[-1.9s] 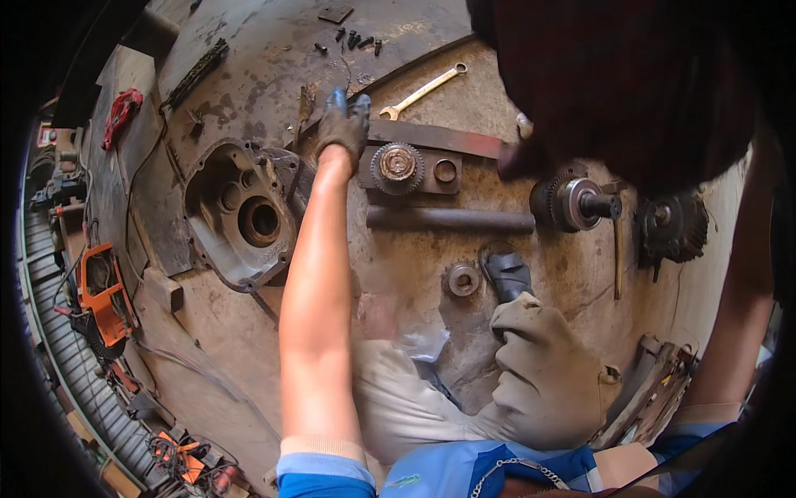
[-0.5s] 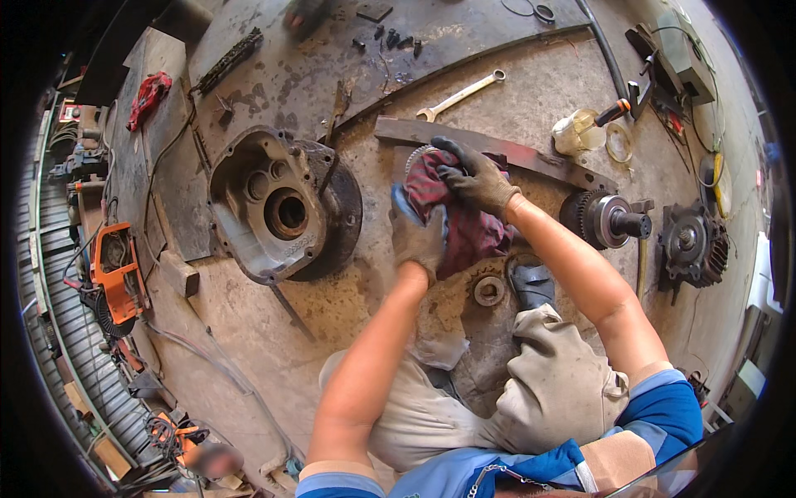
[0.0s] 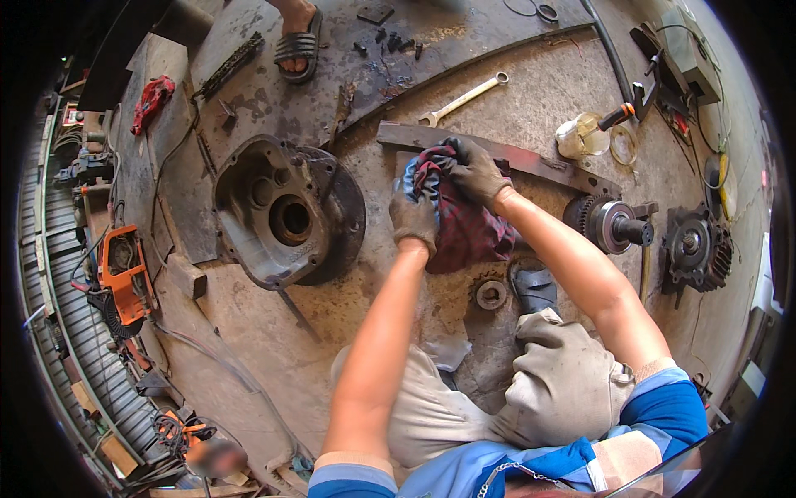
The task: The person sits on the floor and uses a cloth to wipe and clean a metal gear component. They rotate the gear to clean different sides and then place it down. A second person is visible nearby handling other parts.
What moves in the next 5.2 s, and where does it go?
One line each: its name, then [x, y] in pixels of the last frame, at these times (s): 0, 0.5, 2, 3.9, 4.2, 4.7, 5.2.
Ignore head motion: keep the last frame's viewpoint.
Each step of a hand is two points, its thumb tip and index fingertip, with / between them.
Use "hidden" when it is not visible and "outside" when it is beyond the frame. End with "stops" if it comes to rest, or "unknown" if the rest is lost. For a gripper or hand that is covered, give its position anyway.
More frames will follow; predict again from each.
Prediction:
dark red checked cloth: [463, 218] [464, 225] [473, 214] [476, 228] [474, 226] [475, 227] [483, 222]
left hand: [435, 172]/[421, 161] [437, 199]/[424, 196] [457, 192]/[424, 168] [458, 178]/[431, 150] stops
right hand: [436, 161]/[436, 151] [467, 196]/[470, 182] [449, 148]/[459, 149] [465, 178]/[457, 155] [446, 179]/[438, 159] [460, 190]/[447, 169] [463, 189]/[448, 171]

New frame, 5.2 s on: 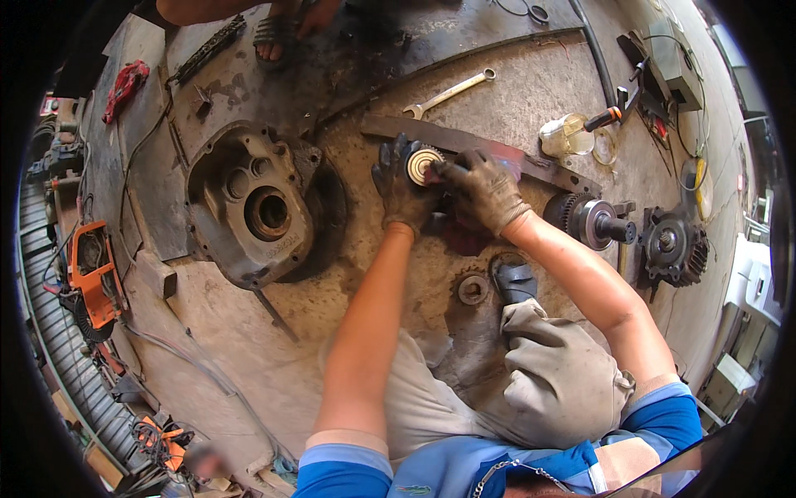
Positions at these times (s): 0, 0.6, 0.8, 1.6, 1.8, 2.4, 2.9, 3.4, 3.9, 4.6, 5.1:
dark red checked cloth: [470, 218] [471, 211] [457, 214] [480, 198] [476, 214] [468, 217] [469, 207] [477, 208] [460, 218] [471, 209] [449, 212]
steel helical gear shaft: [425, 167] [426, 168] [422, 168] [420, 165] [416, 168] [420, 168] [412, 167] [418, 168] [404, 171] [414, 174] [415, 179]
left hand: [443, 175]/[416, 143] [445, 174]/[414, 142] [441, 172]/[415, 141] [440, 178]/[406, 136] [440, 197]/[392, 136] [429, 181]/[400, 137] [420, 169]/[389, 153] [390, 168]/[392, 170] [379, 164]/[369, 158] [427, 189]/[420, 156] [431, 201]/[406, 152]
right hand: [450, 183]/[436, 165] [460, 159]/[450, 142] [446, 163]/[439, 148] [438, 205]/[427, 180] [470, 187]/[462, 172] [468, 173]/[463, 172] [484, 165]/[475, 167] [494, 165]/[481, 163] [451, 173]/[444, 164] [436, 183]/[439, 155] [439, 157]/[435, 162]

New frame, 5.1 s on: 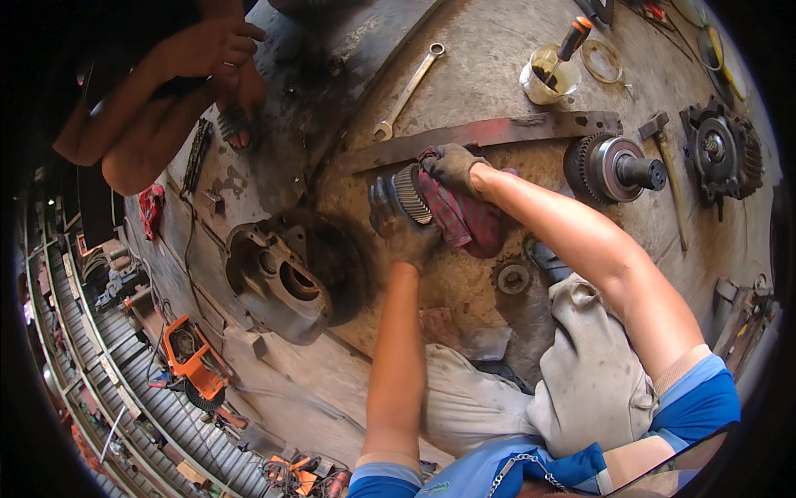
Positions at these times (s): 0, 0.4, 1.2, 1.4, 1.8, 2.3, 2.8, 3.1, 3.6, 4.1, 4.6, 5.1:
dark red checked cloth: [460, 212] [475, 206] [472, 218] [474, 211] [465, 215] [478, 214] [477, 217] [473, 224] [473, 223] [474, 212] [480, 199] [482, 203]
steel helical gear shaft: [412, 195] [410, 189] [412, 178] [418, 179] [415, 180] [418, 184] [416, 181] [411, 179] [420, 182] [417, 180] [406, 177] [374, 192]
left hand: [438, 208]/[391, 175] [440, 197]/[395, 176] [406, 189]/[414, 170] [414, 189]/[415, 172] [423, 187]/[422, 165] [406, 190]/[421, 175] [409, 186]/[421, 171] [407, 183]/[423, 172] [411, 184]/[422, 168] [409, 183]/[418, 167] [381, 185]/[411, 167] [338, 209]/[363, 176]
right hand: [425, 163]/[428, 167] [456, 167]/[448, 153] [449, 181]/[431, 170] [450, 177]/[434, 152] [427, 174]/[434, 157] [454, 166]/[453, 141] [431, 162]/[433, 147] [416, 178]/[412, 159] [438, 186]/[425, 160] [429, 153]/[435, 143] [470, 141]/[465, 141] [475, 158]/[477, 156]

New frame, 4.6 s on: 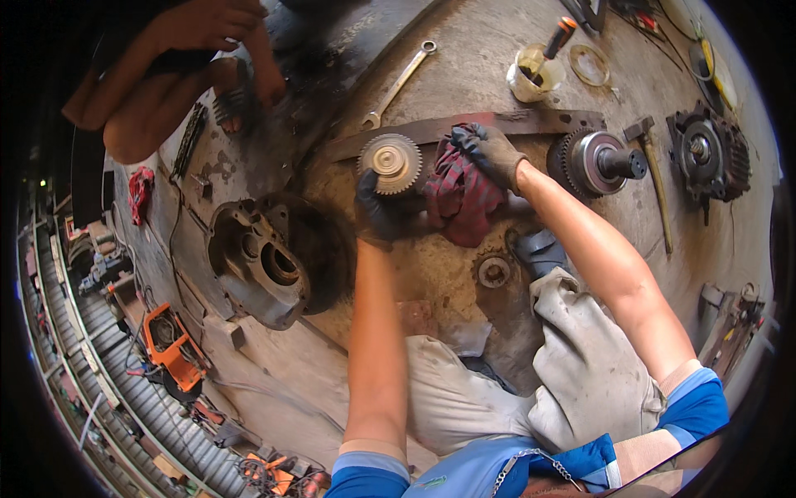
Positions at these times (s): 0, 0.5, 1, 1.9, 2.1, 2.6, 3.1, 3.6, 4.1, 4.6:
dark red checked cloth: [463, 190] [464, 194] [465, 192] [465, 200] [467, 200] [464, 195] [479, 201] [498, 218] [487, 227] [475, 202]
steel helical gear shaft: [391, 164] [378, 168] [400, 152] [402, 149] [390, 154] [365, 163] [399, 172] [412, 173] outside outside
small metal sleeve ring: hidden hidden hidden hidden hidden hidden [447, 163] [447, 163] [447, 163] [383, 154]
left hand: [366, 170]/[395, 155] [322, 193]/[349, 162] [347, 159]/[382, 148] [369, 172]/[364, 163] [399, 187]/[370, 161] [404, 181]/[378, 164] [403, 180]/[383, 167] [401, 171]/[380, 157] [430, 164]/[406, 159] [401, 145]/[398, 144]
right hand: [454, 134]/[450, 135] [458, 148]/[461, 148] [460, 151]/[467, 147] [457, 195]/[449, 158] [454, 189]/[449, 145] [443, 167]/[444, 123] [484, 184]/[470, 162] [511, 214]/[496, 183] [492, 230]/[478, 201] [482, 181]/[466, 164]

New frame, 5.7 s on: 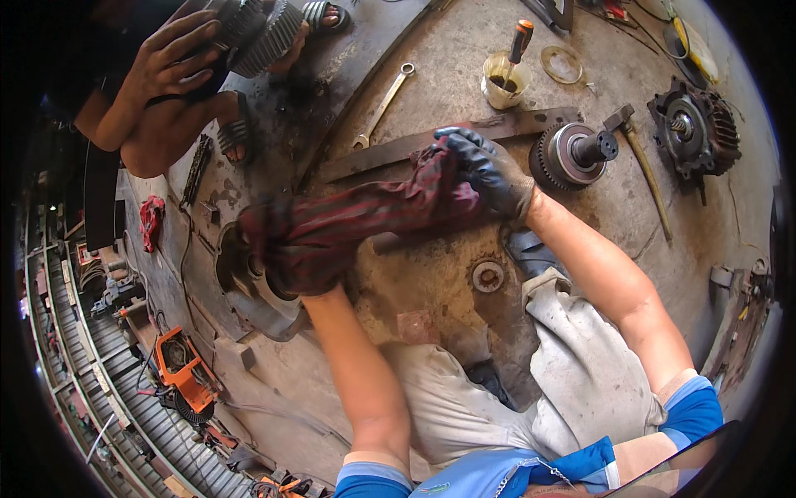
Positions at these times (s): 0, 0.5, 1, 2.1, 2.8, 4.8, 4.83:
dark red checked cloth: [373, 214] [398, 185] [413, 183] [397, 189] [438, 177] [407, 188] [407, 188]
small metal sleeve ring: hidden [347, 176] [357, 177] hidden [389, 170] [435, 199] [435, 199]
left hand: [271, 231]/[281, 205] [334, 185]/[352, 166] [382, 166]/[382, 163] [429, 183]/[421, 162] [390, 167]/[407, 173] [449, 194]/[461, 187] [449, 195]/[461, 189]
right hand: [457, 143]/[444, 142] [420, 168]/[415, 168] [433, 163]/[415, 147] [436, 173]/[430, 183] [467, 139]/[445, 139] [437, 205]/[438, 185] [438, 206]/[439, 187]

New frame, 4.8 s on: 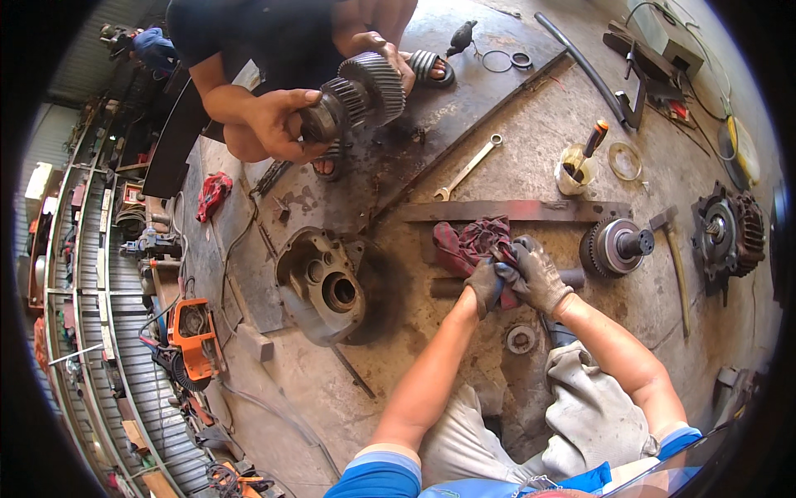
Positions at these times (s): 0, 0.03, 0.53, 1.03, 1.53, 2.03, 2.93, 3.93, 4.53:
dark red checked cloth: [476, 245] [476, 246] [473, 243] [475, 242] [471, 243] [470, 245] [469, 242] [472, 242] [490, 260]
small metal sleeve ring: [500, 260] [500, 260] [507, 245] [510, 256] [501, 250] [498, 247] [497, 248] hidden [505, 241]
left hand: [508, 259]/[519, 256] [508, 260]/[519, 258] [502, 252]/[499, 251] [504, 264]/[499, 257] [497, 260]/[494, 263] [506, 254]/[505, 256] [505, 260]/[503, 262] [496, 270]/[487, 266] [488, 258]/[480, 237]
right hand: [500, 266]/[504, 249] [501, 266]/[504, 251] [509, 244]/[506, 260] [509, 261]/[512, 276] [505, 261]/[501, 265] [512, 248]/[497, 245] [503, 249]/[491, 247] [496, 261]/[488, 271] [507, 242]/[490, 244]

